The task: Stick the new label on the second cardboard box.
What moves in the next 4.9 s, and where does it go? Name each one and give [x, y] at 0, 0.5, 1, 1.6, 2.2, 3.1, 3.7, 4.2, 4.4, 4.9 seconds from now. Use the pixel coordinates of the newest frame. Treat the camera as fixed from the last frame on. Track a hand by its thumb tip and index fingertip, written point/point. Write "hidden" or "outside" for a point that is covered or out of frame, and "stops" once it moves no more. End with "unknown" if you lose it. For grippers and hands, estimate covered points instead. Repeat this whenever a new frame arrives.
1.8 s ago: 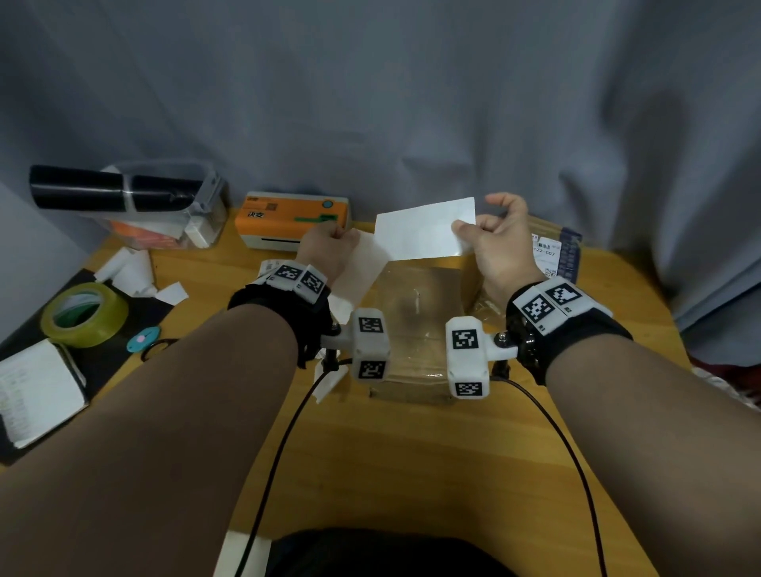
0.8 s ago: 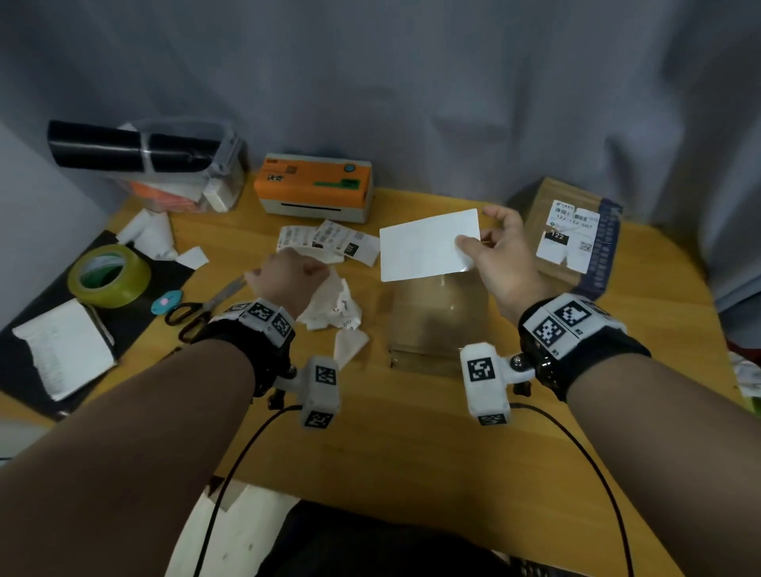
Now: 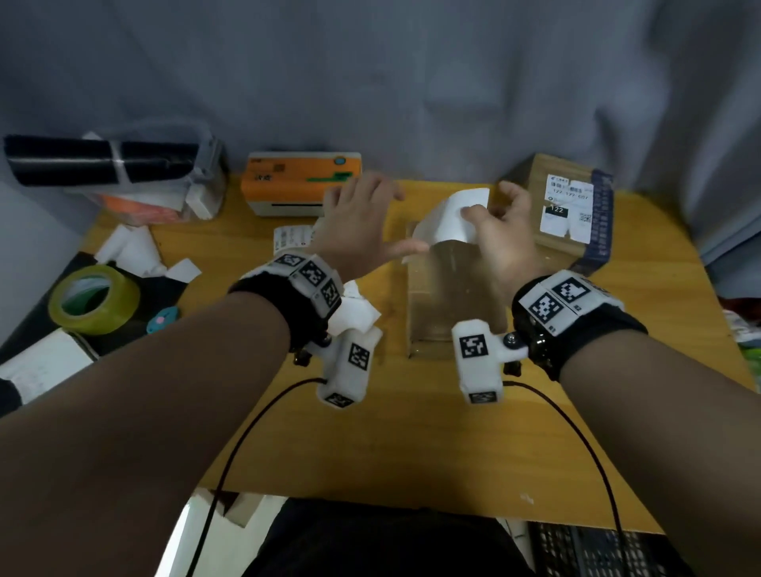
white printed shipping label: [452, 218] [456, 204] [452, 202] [460, 276] [457, 268] [457, 271] [454, 276] [454, 270] [446, 275] [443, 275]
left hand: [426, 245]/[397, 197] [420, 216]/[417, 211] [439, 208]/[435, 215] [449, 265]/[435, 279] [436, 253]/[430, 269] [434, 260]/[425, 270] [435, 262]/[425, 275] [441, 251]/[430, 270] [439, 256]/[420, 269] [428, 282]/[412, 296]
right hand: [468, 204]/[500, 182] [474, 192]/[502, 176] [473, 201]/[492, 188] [469, 267]/[478, 274] [470, 253]/[484, 245] [471, 246]/[469, 239] [444, 261]/[431, 246] [457, 245]/[445, 229] [462, 251]/[450, 227] [448, 271]/[449, 237]

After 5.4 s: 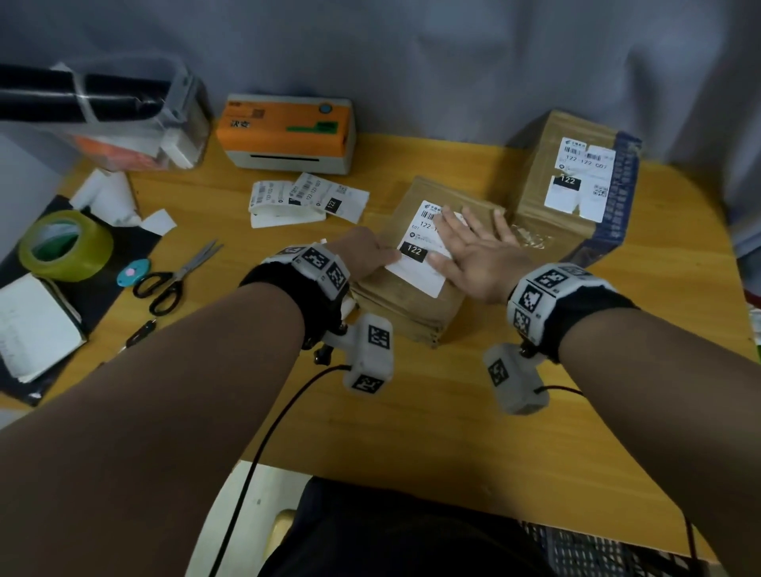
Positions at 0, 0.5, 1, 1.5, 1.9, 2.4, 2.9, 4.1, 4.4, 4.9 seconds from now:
left hand: [401, 253]/[380, 269] [379, 246]/[364, 257] [412, 238]/[414, 211] [437, 272]/[424, 192] [434, 233]/[441, 203] [429, 279]/[426, 204] [408, 265]/[400, 208] [435, 276]/[424, 191] [408, 288]/[403, 205] [391, 272]/[392, 211]
right hand: [427, 252]/[434, 215] [414, 283]/[409, 238] [422, 274]/[434, 216] [419, 277]/[444, 206] [454, 225]/[463, 205] [424, 262]/[463, 203] [409, 269]/[464, 204] [427, 252]/[460, 211] [414, 262]/[461, 211] [419, 306]/[474, 225]

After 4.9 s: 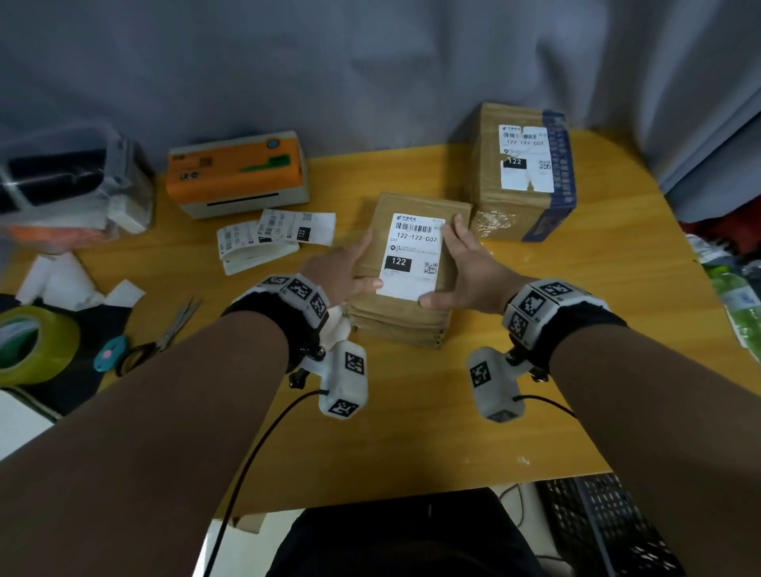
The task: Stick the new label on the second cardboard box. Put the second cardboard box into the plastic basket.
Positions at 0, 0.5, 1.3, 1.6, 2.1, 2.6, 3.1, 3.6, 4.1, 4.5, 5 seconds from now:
white printed shipping label: [411, 257] [411, 257] [450, 361] [591, 433] outside outside [658, 477] [622, 464] [620, 472] [634, 479] [598, 463]
plain brown cardboard box: [408, 270] [408, 272] [449, 347] [587, 408] outside outside [657, 473] [621, 463] [620, 471] [634, 478] [598, 461]
left hand: [385, 282]/[369, 226] [376, 240]/[359, 225] [399, 351]/[389, 335] [526, 406]/[519, 378] outside [732, 520]/[747, 507] [639, 449]/[642, 456] [608, 426]/[609, 429] [602, 422]/[600, 412] [602, 422]/[599, 412] [596, 418]/[594, 409]
right hand: [420, 307]/[447, 221] [438, 242]/[457, 213] [477, 371]/[527, 325] [613, 441]/[687, 395] outside outside [667, 482]/[679, 494] [630, 471]/[638, 489] [629, 482]/[639, 498] [641, 492]/[648, 505] [601, 479]/[605, 484]

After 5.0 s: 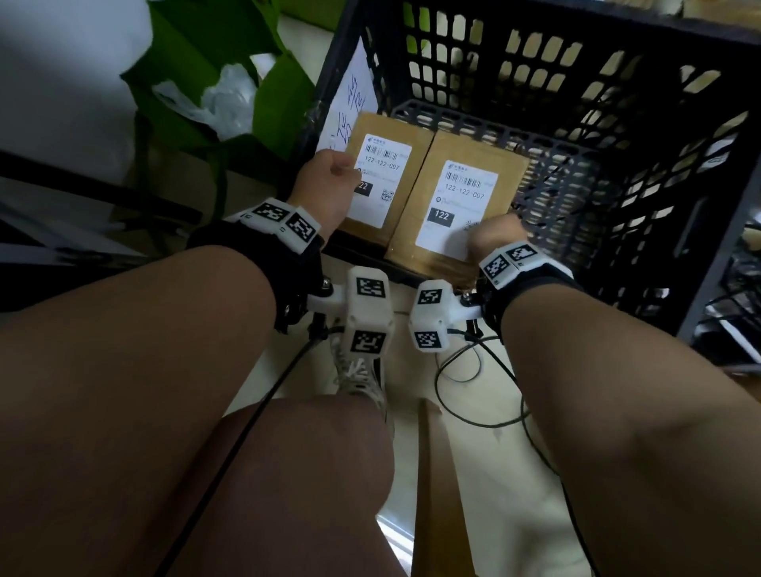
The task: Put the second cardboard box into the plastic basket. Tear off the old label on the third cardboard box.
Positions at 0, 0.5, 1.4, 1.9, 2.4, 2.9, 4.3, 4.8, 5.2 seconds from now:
white printed shipping label: [457, 211] [463, 220] [447, 270] [447, 270] hidden hidden hidden hidden hidden
plain brown cardboard box: [458, 208] [463, 217] [454, 246] [454, 246] hidden hidden hidden hidden hidden
right hand: [479, 228]/[497, 221] [465, 242]/[467, 240] unknown

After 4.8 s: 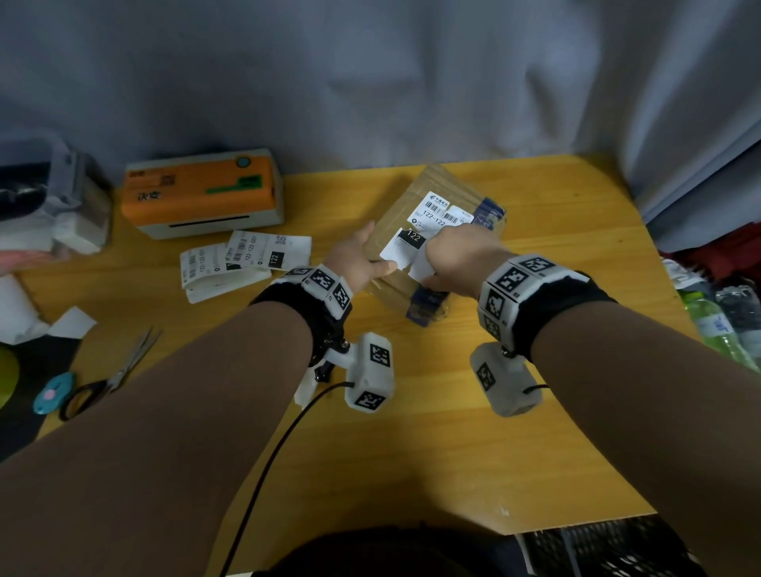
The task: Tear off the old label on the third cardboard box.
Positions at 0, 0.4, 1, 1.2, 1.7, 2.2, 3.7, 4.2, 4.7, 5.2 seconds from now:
torn piece of old label: [421, 264] [421, 264] [423, 264] [421, 264] [422, 262] [423, 261] [423, 258] [425, 256] [425, 259] [434, 252]
right hand: [428, 272]/[448, 267] [433, 270]/[449, 271] [425, 275]/[450, 266] [429, 274]/[448, 271] [431, 273]/[452, 279] [426, 273]/[454, 272] [437, 278]/[427, 272] [430, 263]/[434, 269] [425, 276]/[428, 262] [454, 231]/[460, 229]

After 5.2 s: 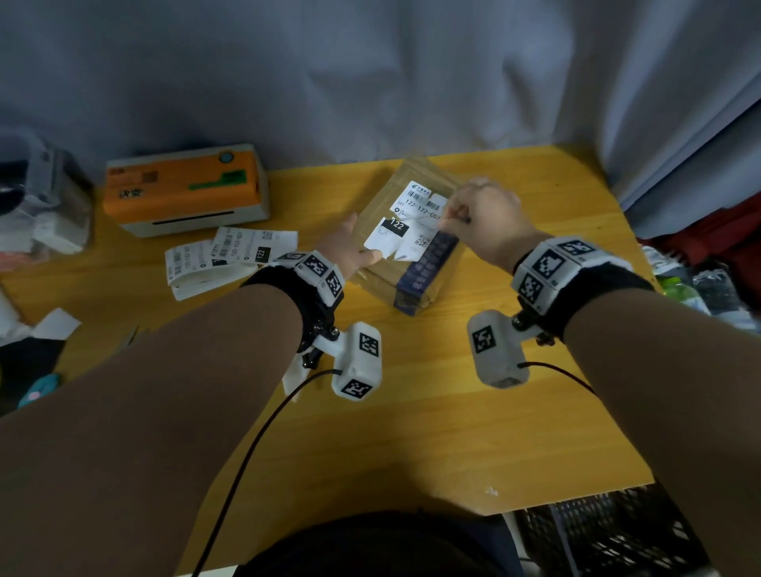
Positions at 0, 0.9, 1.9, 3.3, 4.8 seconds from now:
cardboard box with blue stripe: [410, 234] [415, 232] [413, 234] [410, 235] [397, 261]
torn piece of old label: [417, 240] [413, 234] [456, 214] [279, 303] hidden
left hand: [381, 255]/[359, 216] [381, 254]/[358, 216] [376, 255]/[352, 215] [286, 327]/[286, 324] [350, 271]/[340, 251]
right hand: [436, 219]/[442, 218] [408, 234]/[417, 234] [475, 212]/[479, 215] [368, 284]/[356, 267] [405, 283]/[414, 293]

